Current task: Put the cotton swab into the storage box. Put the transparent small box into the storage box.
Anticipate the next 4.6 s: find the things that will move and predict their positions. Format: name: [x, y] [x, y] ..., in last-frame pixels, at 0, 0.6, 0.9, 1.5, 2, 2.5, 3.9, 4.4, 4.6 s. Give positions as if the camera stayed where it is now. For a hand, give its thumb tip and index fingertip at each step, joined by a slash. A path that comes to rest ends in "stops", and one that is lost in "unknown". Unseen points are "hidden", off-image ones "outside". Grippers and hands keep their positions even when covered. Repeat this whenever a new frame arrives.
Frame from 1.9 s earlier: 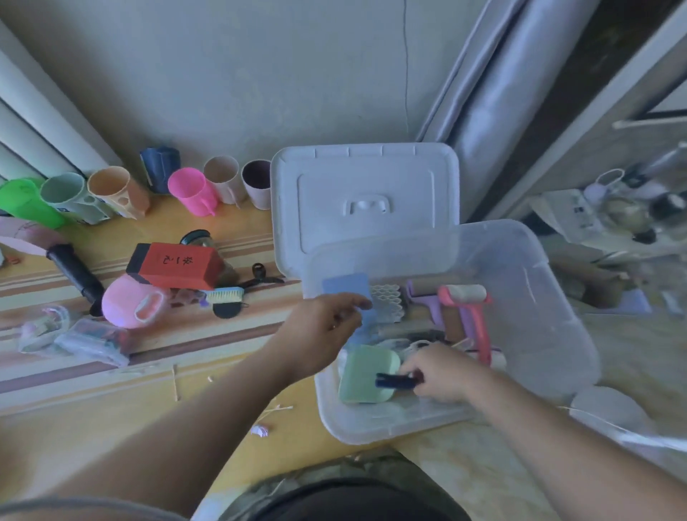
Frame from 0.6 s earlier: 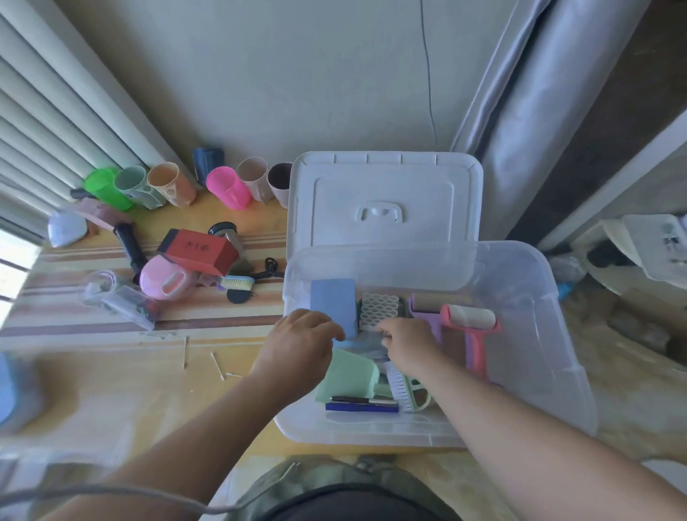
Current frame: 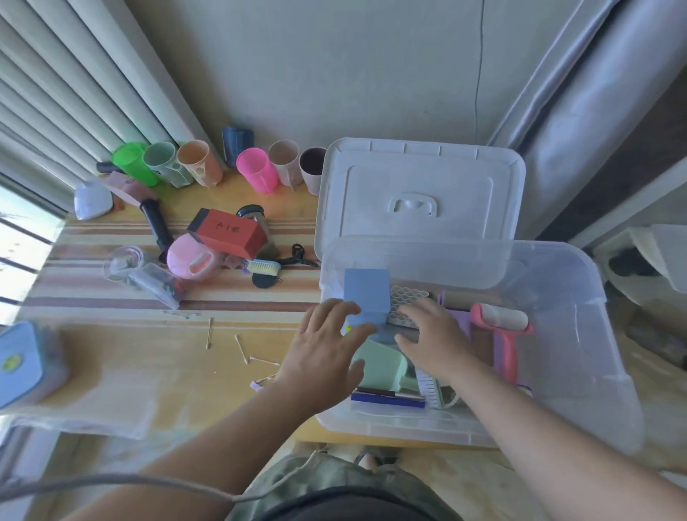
cotton swabs: [209, 333] [209, 333] [209, 333] [222, 361] [203, 324] [214, 329] [295, 289] [372, 387] hidden
cotton swabs: [264, 361] [264, 361] [264, 361] [256, 368] [262, 345] [259, 336] [381, 310] [399, 375] hidden
left hand: [358, 361]/[366, 329] [217, 347]/[227, 313] [209, 360]/[243, 338] [205, 366]/[208, 357] [189, 332]/[194, 326] [198, 332]/[203, 334] [289, 296]/[286, 293] [356, 366]/[349, 361] [372, 363]/[366, 357]
right hand: [399, 335]/[401, 311] [239, 346]/[231, 310] [278, 389]/[265, 345] [282, 380]/[278, 368] [278, 381]/[273, 371] [271, 340]/[276, 344] [398, 326]/[404, 332] [399, 368]/[395, 352] [413, 366]/[409, 348]

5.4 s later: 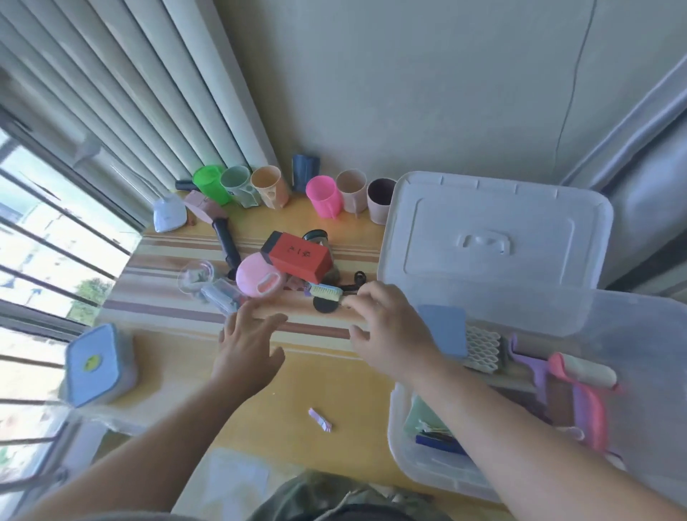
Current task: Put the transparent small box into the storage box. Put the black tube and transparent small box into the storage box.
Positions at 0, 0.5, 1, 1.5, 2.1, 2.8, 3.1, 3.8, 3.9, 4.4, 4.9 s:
cotton swabs: [240, 330] [240, 330] [240, 330] [240, 330] [252, 318] [272, 299] [458, 363] hidden hidden hidden hidden
small lilac and white clip: [320, 420] [320, 420] [316, 418] [275, 357] [242, 336] [287, 309] [475, 375] hidden hidden hidden hidden
small clear rectangular box: [220, 295] [231, 304] [227, 313] [227, 381] [196, 365] [255, 322] [382, 311] [493, 416] [495, 416] [481, 343] [483, 342]
left hand: [277, 352]/[282, 318] [210, 305]/[229, 270] [219, 327]/[218, 303] [226, 370]/[223, 351] [191, 355]/[185, 338] [247, 350]/[245, 295] [379, 352]/[375, 271] [483, 446]/[492, 374] [494, 447]/[499, 371] [441, 426]/[461, 396] [428, 368]/[436, 328]
right hand: [359, 328]/[348, 307] [278, 328]/[279, 317] [300, 421]/[313, 414] [268, 348]/[277, 356] [232, 326]/[245, 331] [276, 307]/[288, 313] [468, 376]/[482, 392] [498, 456]/[493, 374] [505, 452]/[495, 379] [504, 376]/[502, 337] [487, 347]/[492, 312]

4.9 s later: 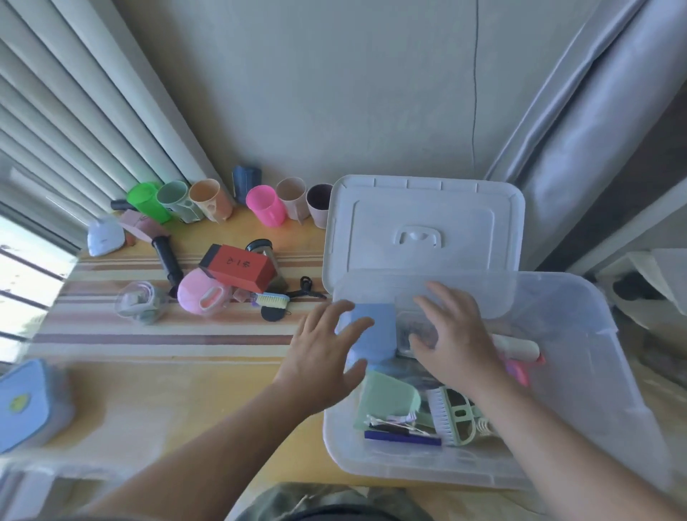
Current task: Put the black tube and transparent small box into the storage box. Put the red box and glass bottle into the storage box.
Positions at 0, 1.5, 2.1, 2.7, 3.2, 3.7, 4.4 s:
small clear round container: [141, 302] [120, 334] [150, 341] [360, 313] [453, 353] [490, 379] [486, 372]
black tube: [169, 263] [168, 266] [210, 283] [463, 316] [552, 338] [534, 360] [538, 356]
left hand: [361, 362]/[366, 323] [114, 346]/[101, 298] [132, 362]/[134, 308] [358, 357]/[361, 276] [479, 387]/[472, 319] [495, 405]/[489, 361] [483, 403]/[512, 357]
right hand: [418, 335]/[420, 301] [166, 300]/[171, 297] [194, 320]/[178, 314] [481, 375]/[474, 334] [575, 398]/[582, 361] [569, 412]/[579, 364] [511, 403]/[515, 370]

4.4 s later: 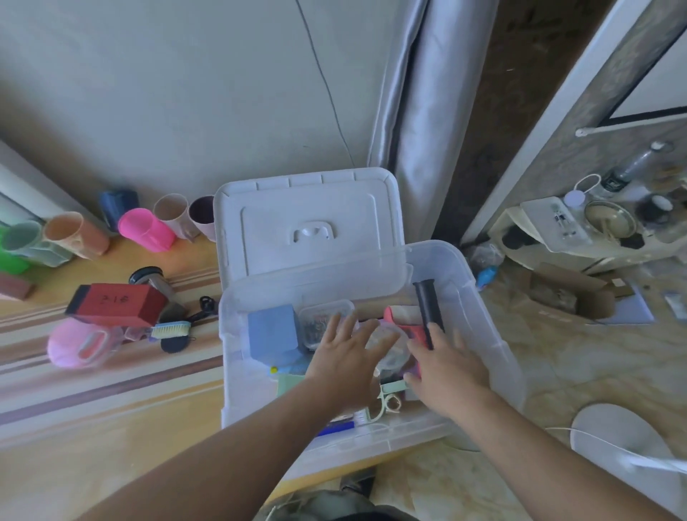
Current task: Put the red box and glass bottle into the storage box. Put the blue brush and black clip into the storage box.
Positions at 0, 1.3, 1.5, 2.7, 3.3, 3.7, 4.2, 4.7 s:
red box with black end: [116, 304] [160, 288] [189, 299] [334, 405] [323, 420] stops
glass bottle with dark lid: [157, 287] [157, 287] [164, 294] [271, 324] [336, 356] [319, 360] [329, 378] [329, 378]
left hand: [380, 376]/[396, 327] [82, 355]/[92, 329] [131, 310]/[129, 281] [260, 380]/[261, 312] [346, 414]/[332, 314] [270, 352]/[276, 304] [293, 409]/[283, 363] [146, 346]/[149, 319]
right hand: [406, 369]/[407, 337] [151, 315]/[163, 279] [177, 326]/[190, 299] [351, 429]/[334, 393] [339, 364]/[322, 339] [332, 372]/[309, 339] [314, 378]/[309, 332] [176, 317]/[174, 287]

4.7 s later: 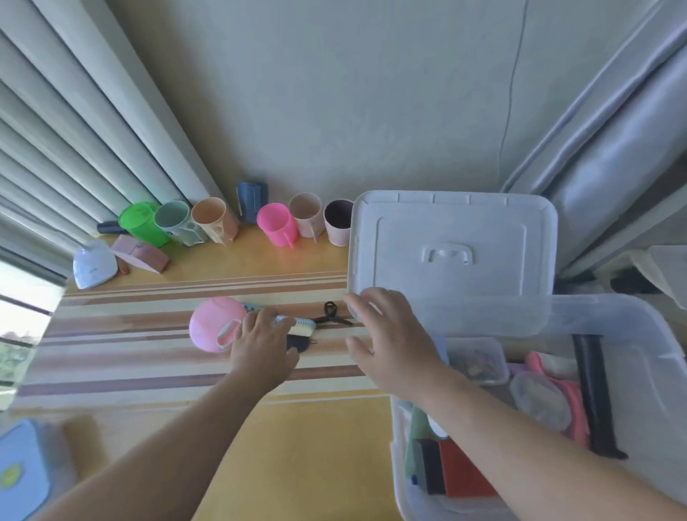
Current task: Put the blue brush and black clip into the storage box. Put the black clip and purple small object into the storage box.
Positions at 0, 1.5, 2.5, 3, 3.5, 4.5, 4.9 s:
blue brush: [297, 325] [329, 295] [467, 459] [476, 465] stops
round black clip: [298, 343] [298, 351] [503, 409] [520, 405] [471, 363] [476, 358] [476, 358]
long black looped hair clip: [332, 316] [332, 316] [332, 316] [332, 316] [332, 316] [316, 329] [333, 276]
small purple and pink clips: [265, 328] [265, 328] [265, 328] [265, 328] [265, 328] [288, 329] [299, 330]
left hand: [291, 348]/[292, 320] [316, 363]/[300, 347] [502, 413]/[521, 390] [515, 405]/[512, 369] [453, 410]/[462, 391] [258, 337]/[277, 328] [299, 333]/[303, 329]
right hand: [353, 335]/[350, 302] [355, 324]/[355, 306] [551, 456]/[531, 426] [515, 426]/[507, 367] [468, 376]/[480, 358] [331, 332]/[318, 330] [330, 280]/[318, 272]

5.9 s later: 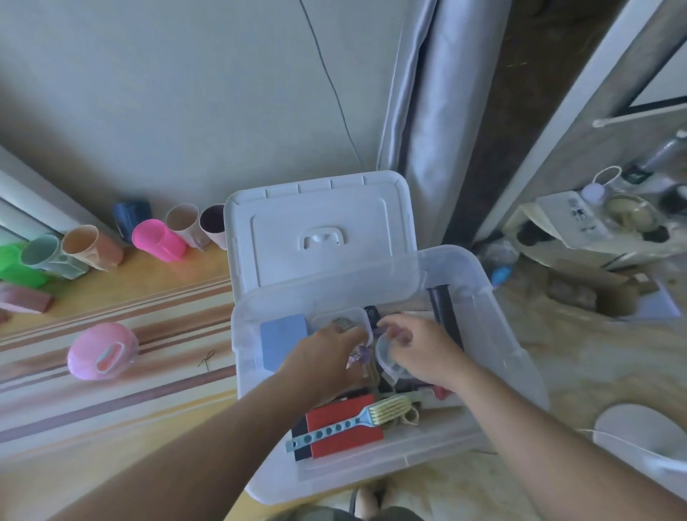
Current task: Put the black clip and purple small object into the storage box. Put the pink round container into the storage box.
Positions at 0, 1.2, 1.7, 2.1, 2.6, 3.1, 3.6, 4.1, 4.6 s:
small purple and pink clips: [359, 354] [393, 340] [355, 342] hidden hidden hidden hidden hidden hidden
thin brown hairpins: [206, 360] [206, 360] [206, 360] [206, 360] [198, 367] [141, 348] [158, 317] hidden hidden
pink round container: [103, 350] [103, 350] [103, 350] [103, 350] [103, 350] [108, 347] [92, 333] [285, 334] [386, 336]
left hand: [367, 357]/[369, 339] [340, 339]/[340, 311] [199, 334]/[190, 307] [90, 373]/[84, 343] [63, 361]/[58, 334] [118, 372]/[105, 316] [102, 368]/[73, 297] [302, 378]/[271, 281] [360, 347]/[372, 308]
right hand: [391, 345]/[376, 325] [387, 345]/[385, 323] [239, 329]/[228, 304] [185, 352]/[167, 342] [206, 365]/[196, 372] [125, 350]/[126, 352] [144, 326]/[136, 326] [327, 378]/[319, 328] [374, 384]/[406, 281]

